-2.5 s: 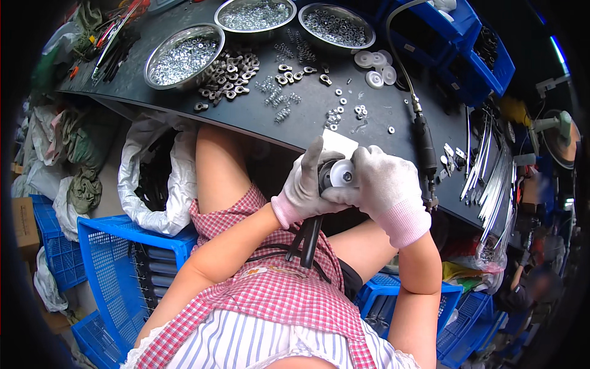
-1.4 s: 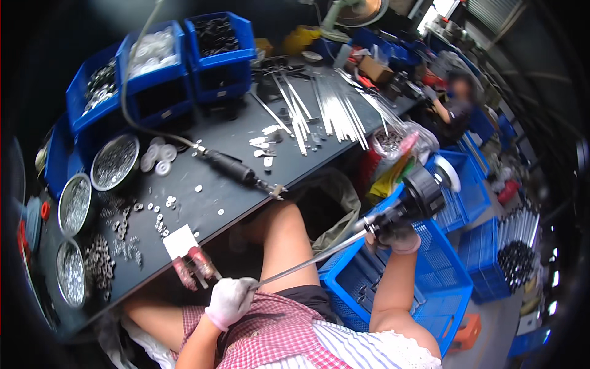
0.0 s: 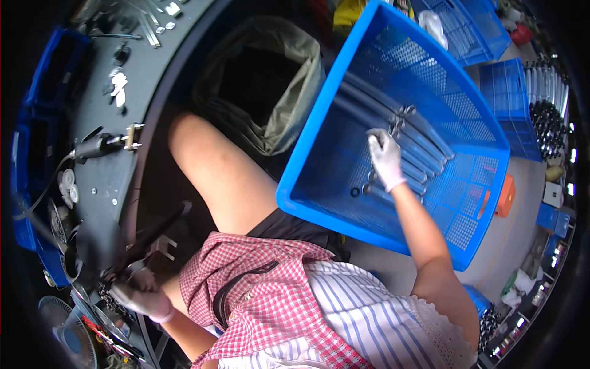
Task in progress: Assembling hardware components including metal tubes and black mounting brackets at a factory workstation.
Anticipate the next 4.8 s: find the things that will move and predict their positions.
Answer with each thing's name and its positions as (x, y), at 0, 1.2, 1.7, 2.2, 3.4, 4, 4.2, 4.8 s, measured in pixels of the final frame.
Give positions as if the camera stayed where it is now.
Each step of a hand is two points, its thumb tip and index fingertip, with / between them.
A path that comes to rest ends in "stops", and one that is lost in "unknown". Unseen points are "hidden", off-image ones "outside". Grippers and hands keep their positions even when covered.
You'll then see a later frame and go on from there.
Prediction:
black caulking gun handle with plunger rod: (115, 269) (134, 267) (150, 284) (127, 283) (138, 297) (137, 303) (137, 307) (138, 301)
aluminium barrel tube: (392, 159) (466, 91) hidden (44, 211) (102, 224) (155, 192) (154, 196) (140, 194)
left hand: (124, 278)/(122, 273) (145, 289)/(138, 281) (166, 307)/(158, 301) (127, 299)/(127, 285) (134, 278)/(79, 263) (143, 297)/(119, 281) (150, 305)/(121, 289) (147, 295)/(120, 280)
right hand: (369, 145)/(369, 143) (570, 128)/(560, 86) unknown

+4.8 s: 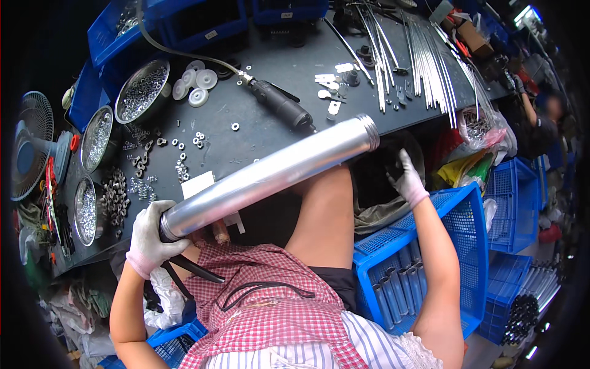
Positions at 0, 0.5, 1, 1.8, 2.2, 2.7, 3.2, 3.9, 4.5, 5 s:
black caulking gun handle with plunger rod: (168, 240) (156, 247) (139, 249) (183, 224) (175, 237) (146, 258) (131, 256) (134, 263) (131, 252) (135, 256)
aluminium barrel tube: (272, 175) (274, 205) (284, 251) (271, 194) (283, 223) (264, 235) (251, 240) (251, 263) (235, 239) (246, 230)
black ribbed end cap: (394, 168) (408, 165) (445, 250) (410, 170) (471, 197) (452, 196) (441, 219) (413, 254) (386, 223) (365, 235)
left hand: (183, 244)/(168, 207) (171, 251)/(160, 217) (155, 266)/(153, 224) (190, 237)/(184, 182) (183, 244)/(180, 196) (158, 257)/(140, 227) (142, 256)/(126, 224) (149, 276)/(143, 243) (145, 262)/(136, 231) (148, 266)/(138, 234)
right hand: (406, 150)/(394, 156) (409, 185)/(389, 131) (407, 277)/(441, 215) (410, 161)/(390, 145) (447, 232)/(459, 162) (467, 220)/(427, 145) (399, 267)/(436, 195) (388, 282)/(392, 193) (366, 245)/(363, 231) (358, 277)/(353, 188)

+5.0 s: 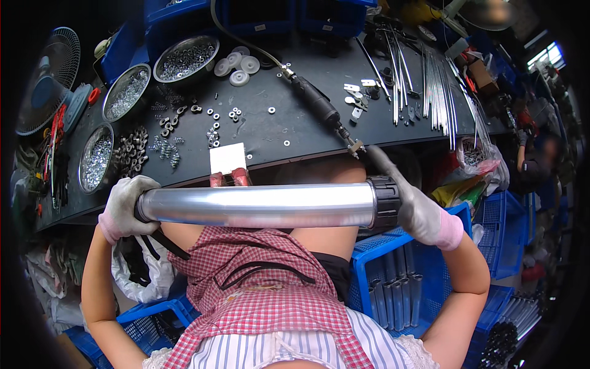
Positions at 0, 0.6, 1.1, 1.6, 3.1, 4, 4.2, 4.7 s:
black caulking gun handle with plunger rod: (142, 210) (148, 210) (159, 211) (151, 226) (150, 316) outside outside outside
aluminium barrel tube: (262, 206) (257, 225) (246, 202) (220, 202) (192, 311) outside (249, 368) (251, 363)
black ribbed end cap: (385, 203) (375, 232) (370, 206) (351, 198) hidden (278, 363) (276, 355) hidden
left hand: (153, 224)/(153, 188) (156, 228)/(159, 187) (164, 220)/(164, 178) (154, 227)/(144, 191) (105, 322)/(118, 312) outside (239, 368)/outside (262, 359)/(262, 362)
right hand: (378, 239)/(377, 167) (402, 204)/(345, 203) (391, 189)/(367, 173) (360, 215)/(383, 144) (256, 295)/(218, 274) (125, 275)/(120, 270) (118, 257)/(117, 249) (147, 216)/(146, 204)

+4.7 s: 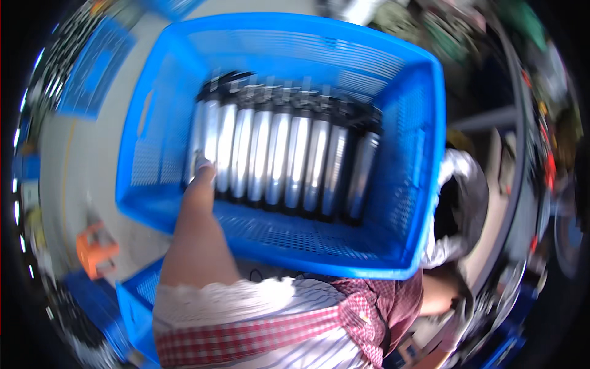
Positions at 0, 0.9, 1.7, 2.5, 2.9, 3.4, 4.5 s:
black caulking gun handle frame: hidden hidden (439, 348) (455, 319) (460, 297) (466, 351) (458, 338)
small coil spring: hidden hidden hidden hidden (456, 325) (451, 359) (450, 341)
left hand: (209, 157)/(204, 150) (401, 168)/(410, 154) (457, 344)/(450, 333) (450, 327)/(457, 306) (463, 297)/(463, 285) (460, 365)/(462, 346) (449, 341)/(450, 341)
right hand: (461, 297)/(464, 287) (367, 367)/(374, 364) (429, 354)/(449, 351) (450, 342)/(456, 338) (450, 328)/(459, 323) (447, 361)/(454, 356) outside

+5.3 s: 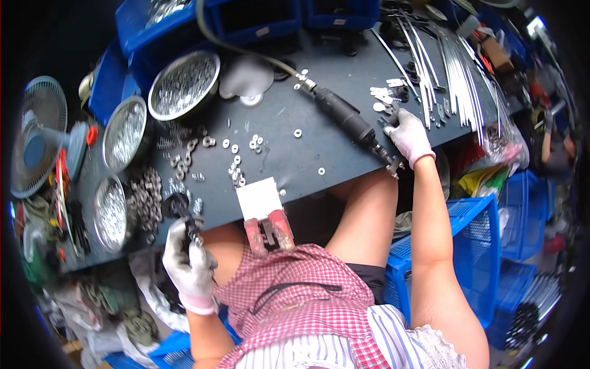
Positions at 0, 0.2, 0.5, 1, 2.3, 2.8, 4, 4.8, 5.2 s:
black caulking gun handle frame: (184, 218) (200, 200) (195, 199) (192, 202) (168, 241) (185, 218) (238, 202) (213, 226) (171, 233)
small coil spring: (196, 239) (220, 222) (211, 214) (213, 220) hidden hidden hidden hidden hidden
silver metal release plate: (385, 124) (349, 153) (194, 276) (200, 264) (162, 274) hidden (208, 240) hidden hidden
left hand: (193, 243)/(195, 225) (213, 234)/(207, 212) (212, 228)/(206, 211) (207, 232)/(201, 215) (198, 265)/(166, 248) (230, 247)/(194, 231) (262, 235)/(232, 242) (224, 251)/(201, 222) (187, 252)/(162, 229)
right hand: (388, 129)/(397, 119) (352, 147)/(364, 146) (219, 250)/(248, 236) (218, 229)/(241, 227) (204, 137)/(203, 133) (215, 223)/(194, 215) (240, 217)/(236, 198) (330, 218)/(325, 200) (491, 147)/(486, 147)

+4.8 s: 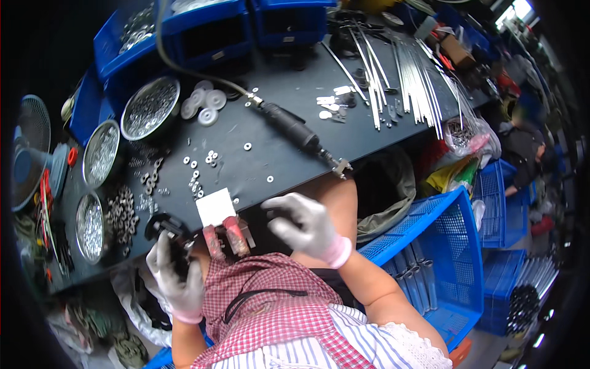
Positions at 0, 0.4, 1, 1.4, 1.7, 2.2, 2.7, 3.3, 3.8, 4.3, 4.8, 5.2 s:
black caulking gun handle frame: (173, 238) (142, 249) (133, 224) (112, 251) (100, 227) (144, 248) (177, 251) (186, 249) (190, 245) (197, 252) (200, 252) (199, 261)
silver metal release plate: hidden hidden hidden hidden (93, 244) (127, 259) (161, 263) (168, 255) (171, 246) (177, 252) (184, 251) (184, 260)
long steel push rod: hidden hidden (445, 94) (408, 179) (300, 158) (294, 174) (307, 183) (308, 195) (307, 218) (309, 211) (302, 218) (299, 225)
left hand: (187, 261)/(162, 233) (157, 266)/(133, 245) (145, 252)/(124, 222) (126, 260)/(94, 227) (100, 282)/(94, 210) (124, 284)/(137, 228) (154, 285)/(174, 233) (160, 272)/(190, 235) (161, 259)/(196, 232) (163, 264)/(203, 240) (174, 255)/(207, 243) (176, 264)/(210, 255)
right hand: (275, 222)/(269, 206) (453, 137)/(448, 138) (450, 137)/(440, 145) (421, 164)/(397, 154) (339, 188)/(322, 168) (339, 184)/(321, 174) (337, 176)/(321, 167) (345, 192)/(328, 181) (343, 227)/(314, 213) (348, 203)/(318, 198) (341, 214)/(311, 207) (323, 231)/(313, 207)

